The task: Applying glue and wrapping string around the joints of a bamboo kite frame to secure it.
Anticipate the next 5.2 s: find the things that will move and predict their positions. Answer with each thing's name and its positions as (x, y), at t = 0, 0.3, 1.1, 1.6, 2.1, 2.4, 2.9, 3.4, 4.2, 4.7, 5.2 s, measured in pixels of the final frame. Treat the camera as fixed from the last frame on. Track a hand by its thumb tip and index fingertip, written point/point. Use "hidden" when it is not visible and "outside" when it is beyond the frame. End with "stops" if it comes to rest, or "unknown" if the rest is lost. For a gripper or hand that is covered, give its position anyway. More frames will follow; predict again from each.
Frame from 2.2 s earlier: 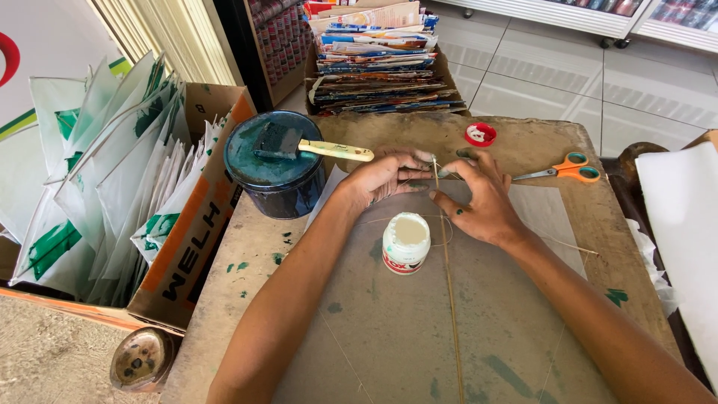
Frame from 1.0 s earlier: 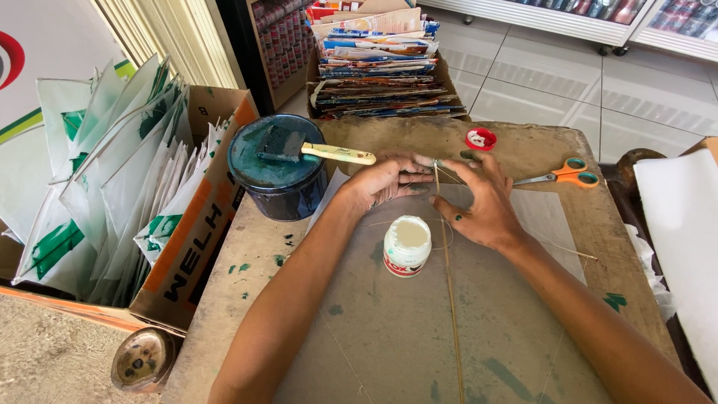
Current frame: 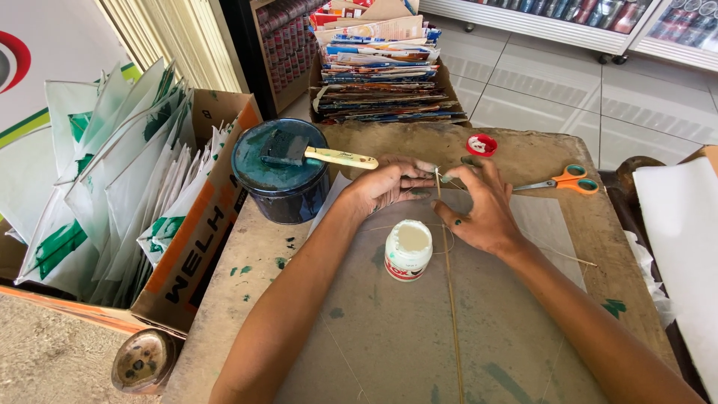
left hand: (417, 176)/(432, 167) (416, 175)/(431, 168) (417, 176)/(433, 168) (413, 179)/(434, 169) (417, 177)/(432, 168) (424, 180)/(432, 170) (424, 179)/(430, 173) (423, 178)/(430, 171) (431, 185)/(431, 170) (429, 180)/(431, 172) (427, 180)/(429, 173)
right hand: (436, 206)/(444, 177) (437, 207)/(441, 180) (437, 207)/(444, 174) (436, 208)/(437, 171) (434, 208)/(442, 182) (433, 206)/(441, 187) (433, 208)/(445, 195) (433, 206)/(443, 192) (454, 211)/(444, 197) (457, 206)/(445, 204) (457, 200)/(441, 192)

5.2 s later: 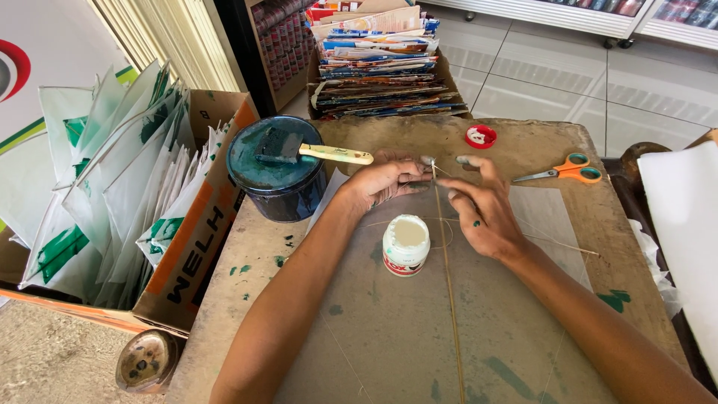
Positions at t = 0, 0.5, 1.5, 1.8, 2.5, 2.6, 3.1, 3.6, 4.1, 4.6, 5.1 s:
right hand: (455, 193)/(439, 185) (452, 196)/(441, 194) (446, 193)/(444, 171) (445, 192)/(447, 167) (447, 191)/(446, 172) (447, 192)/(445, 167) (457, 200)/(443, 192) (460, 206)/(444, 204) (462, 204)/(446, 194) (465, 210)/(451, 210) (453, 218)/(434, 194)

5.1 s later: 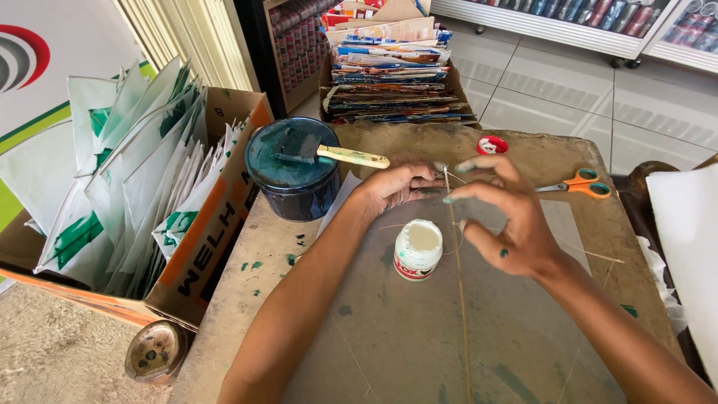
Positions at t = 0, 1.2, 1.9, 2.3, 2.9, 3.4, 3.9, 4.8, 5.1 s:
right hand: (468, 224)/(450, 200) (395, 284)/(415, 260) (435, 270)/(423, 228) (477, 218)/(463, 188) (472, 213)/(459, 194) (475, 212)/(457, 190) (479, 218)/(454, 205) (482, 241)/(454, 228) (469, 227)/(448, 203)

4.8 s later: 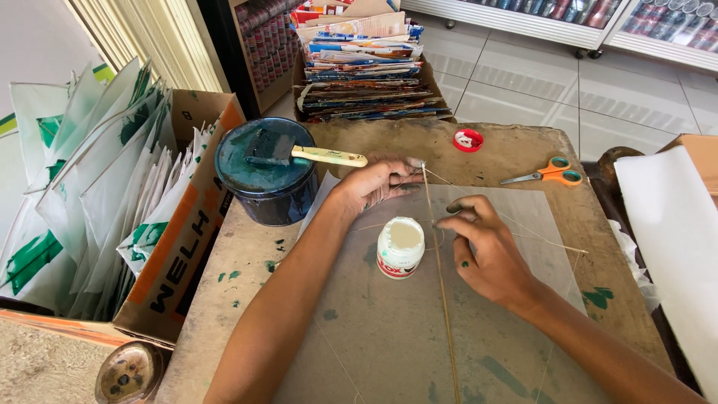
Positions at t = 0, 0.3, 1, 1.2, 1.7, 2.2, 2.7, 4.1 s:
right hand: (463, 235)/(436, 224) (450, 222)/(428, 199) (460, 232)/(436, 213) (460, 236)/(436, 226) (460, 232)/(436, 225) (450, 228)/(426, 191) (468, 234)/(445, 232) (392, 277)/(403, 246)

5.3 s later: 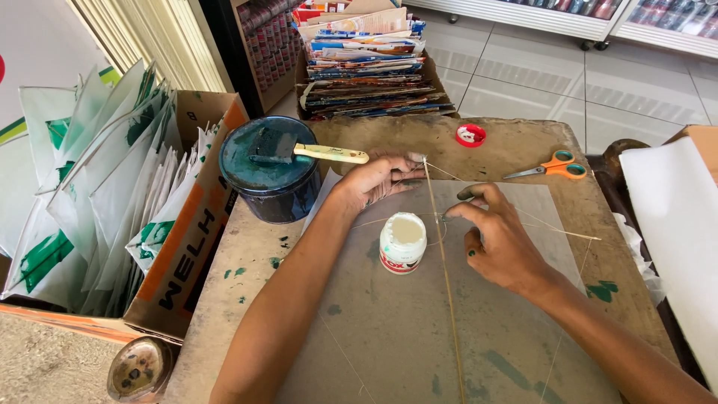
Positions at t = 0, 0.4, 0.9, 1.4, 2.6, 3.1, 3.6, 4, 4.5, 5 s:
right hand: (474, 234)/(448, 215) (472, 236)/(440, 219) (475, 240)/(443, 232) (474, 243)/(443, 231) (470, 242)/(437, 215) (473, 255)/(443, 254) (476, 253)/(449, 259) (479, 253)/(447, 243) (478, 251)/(451, 261) (477, 253)/(447, 251)

